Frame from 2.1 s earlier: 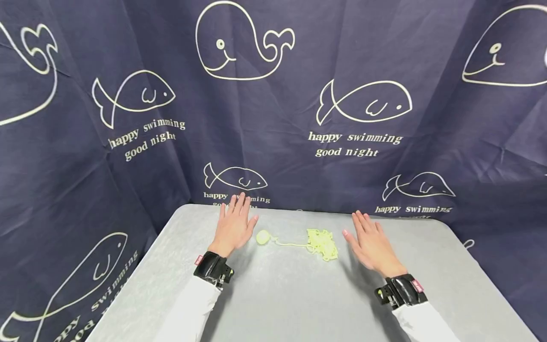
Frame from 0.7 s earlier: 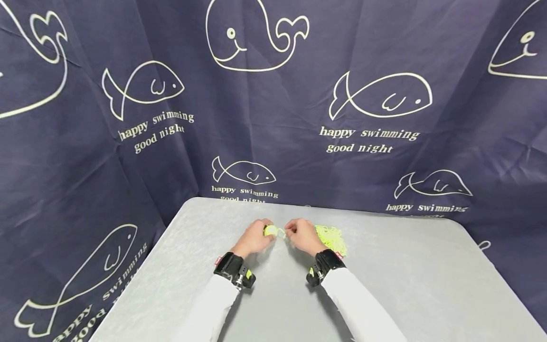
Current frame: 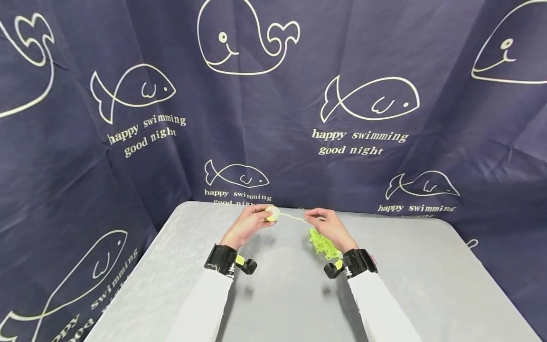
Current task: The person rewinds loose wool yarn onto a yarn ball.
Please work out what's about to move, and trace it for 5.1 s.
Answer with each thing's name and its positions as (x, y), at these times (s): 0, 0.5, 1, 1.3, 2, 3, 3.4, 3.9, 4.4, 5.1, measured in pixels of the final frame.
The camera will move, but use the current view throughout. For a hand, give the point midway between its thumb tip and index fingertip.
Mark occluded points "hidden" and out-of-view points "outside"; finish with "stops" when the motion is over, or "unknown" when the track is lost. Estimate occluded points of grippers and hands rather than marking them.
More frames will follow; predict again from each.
small yellow-green yarn ball: (272, 214) (289, 209) (285, 206) (286, 204) (265, 189) (254, 186) (280, 191) (282, 192) (297, 221) (283, 181)
loose yellow-green yarn: (323, 244) (320, 245) (323, 240) (322, 236) (327, 233) (326, 241) (323, 237) (320, 238) (324, 234) (325, 238)
left hand: (270, 212) (288, 207) (289, 208) (289, 206) (264, 190) (253, 186) (279, 195) (283, 196) (298, 227) (276, 184)
right hand: (302, 219) (293, 214) (298, 212) (301, 214) (330, 199) (363, 211) (311, 205) (298, 212) (324, 199) (308, 211)

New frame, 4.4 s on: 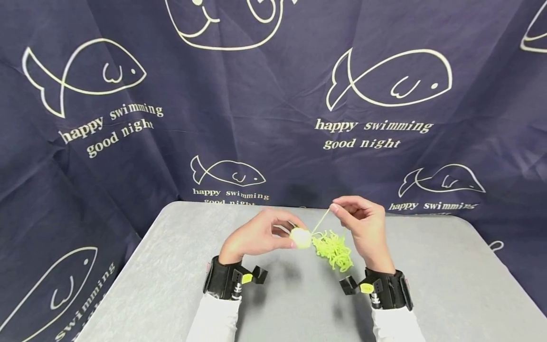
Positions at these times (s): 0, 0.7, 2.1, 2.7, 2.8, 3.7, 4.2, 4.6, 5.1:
small yellow-green yarn ball: (300, 237) (281, 190) (306, 241) (291, 196) (288, 197) (306, 241) (296, 206) (297, 206) (295, 199)
loose yellow-green yarn: (332, 250) (332, 252) (336, 255) (328, 260) (329, 263) (335, 256) (333, 257) stops
left hand: (300, 242) (273, 191) (306, 245) (285, 198) (284, 199) (303, 243) (289, 207) (293, 205) (291, 198)
right hand: (332, 207) (312, 219) (336, 203) (297, 228) (294, 231) (330, 210) (315, 217) (314, 217) (306, 227)

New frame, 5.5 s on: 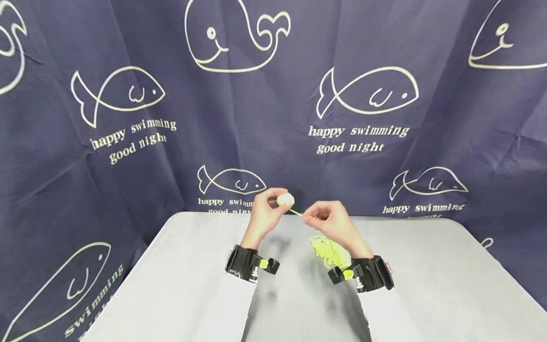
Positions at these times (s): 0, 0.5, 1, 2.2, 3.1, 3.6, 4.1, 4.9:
small yellow-green yarn ball: (285, 200) (296, 225) (301, 201) (299, 221) (284, 182) (299, 218) (303, 204) (289, 202)
loose yellow-green yarn: (330, 252) (328, 245) (329, 245) (323, 243) stops
left hand: (286, 199) (299, 228) (299, 200) (305, 226) (282, 181) (301, 218) (299, 202) (290, 200)
right hand: (302, 220) (320, 195) (312, 206) (322, 191) (296, 216) (319, 195) (314, 198) (307, 205)

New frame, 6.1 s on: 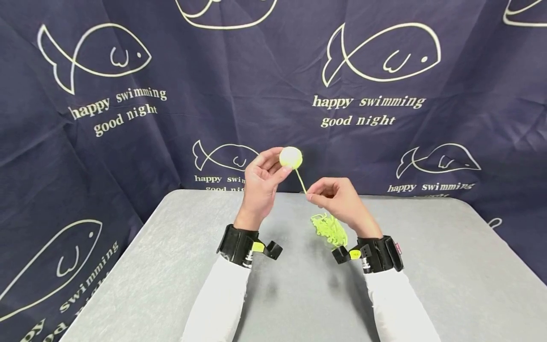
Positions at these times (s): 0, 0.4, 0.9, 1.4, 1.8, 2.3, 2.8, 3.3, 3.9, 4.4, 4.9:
small yellow-green yarn ball: (291, 158) (284, 169) (305, 202) (318, 207) (300, 166) (291, 165) (304, 201) (313, 201) (286, 160) (303, 204) (313, 208)
left hand: (285, 159) (286, 169) (308, 206) (314, 207) (295, 168) (289, 165) (305, 201) (307, 200) (284, 159) (302, 206) (309, 208)
right hand: (306, 197) (309, 191) (332, 171) (339, 168) (313, 188) (307, 195) (331, 169) (332, 170) (305, 198) (331, 173) (336, 169)

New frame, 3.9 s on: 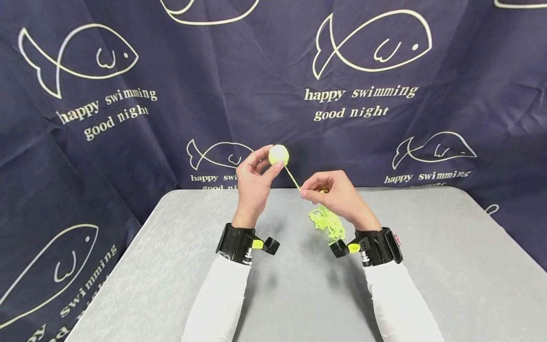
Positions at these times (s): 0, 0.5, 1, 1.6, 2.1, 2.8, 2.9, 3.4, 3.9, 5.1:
small yellow-green yarn ball: (279, 156) (297, 199) (306, 204) (250, 143) (252, 157) (290, 219) (291, 219) (269, 167) (257, 153) (294, 218)
left hand: (276, 156) (297, 202) (302, 203) (246, 144) (252, 156) (288, 221) (287, 222) (263, 167) (255, 156) (288, 219)
right hand: (299, 194) (324, 167) (329, 163) (306, 194) (312, 195) (354, 155) (353, 156) (318, 184) (307, 204) (345, 159)

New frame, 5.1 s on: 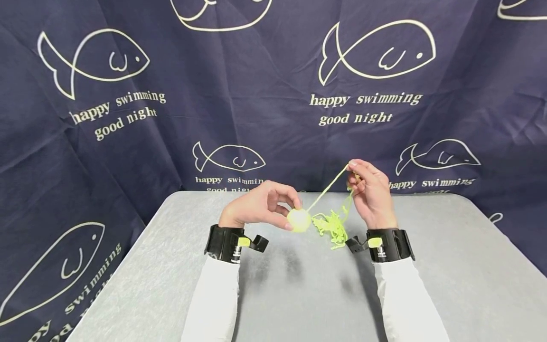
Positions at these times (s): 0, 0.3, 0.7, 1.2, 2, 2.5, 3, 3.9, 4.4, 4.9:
small yellow-green yarn ball: (298, 219) (290, 183) (276, 157) (287, 188) (299, 185) (285, 169) (298, 201) (293, 174) (288, 167) (287, 180)
left hand: (293, 221) (282, 184) (271, 160) (287, 190) (293, 187) (283, 171) (297, 204) (285, 175) (283, 168) (285, 180)
right hand: (350, 163) (326, 181) (307, 205) (320, 184) (318, 187) (305, 202) (330, 172) (309, 194) (307, 196) (310, 190)

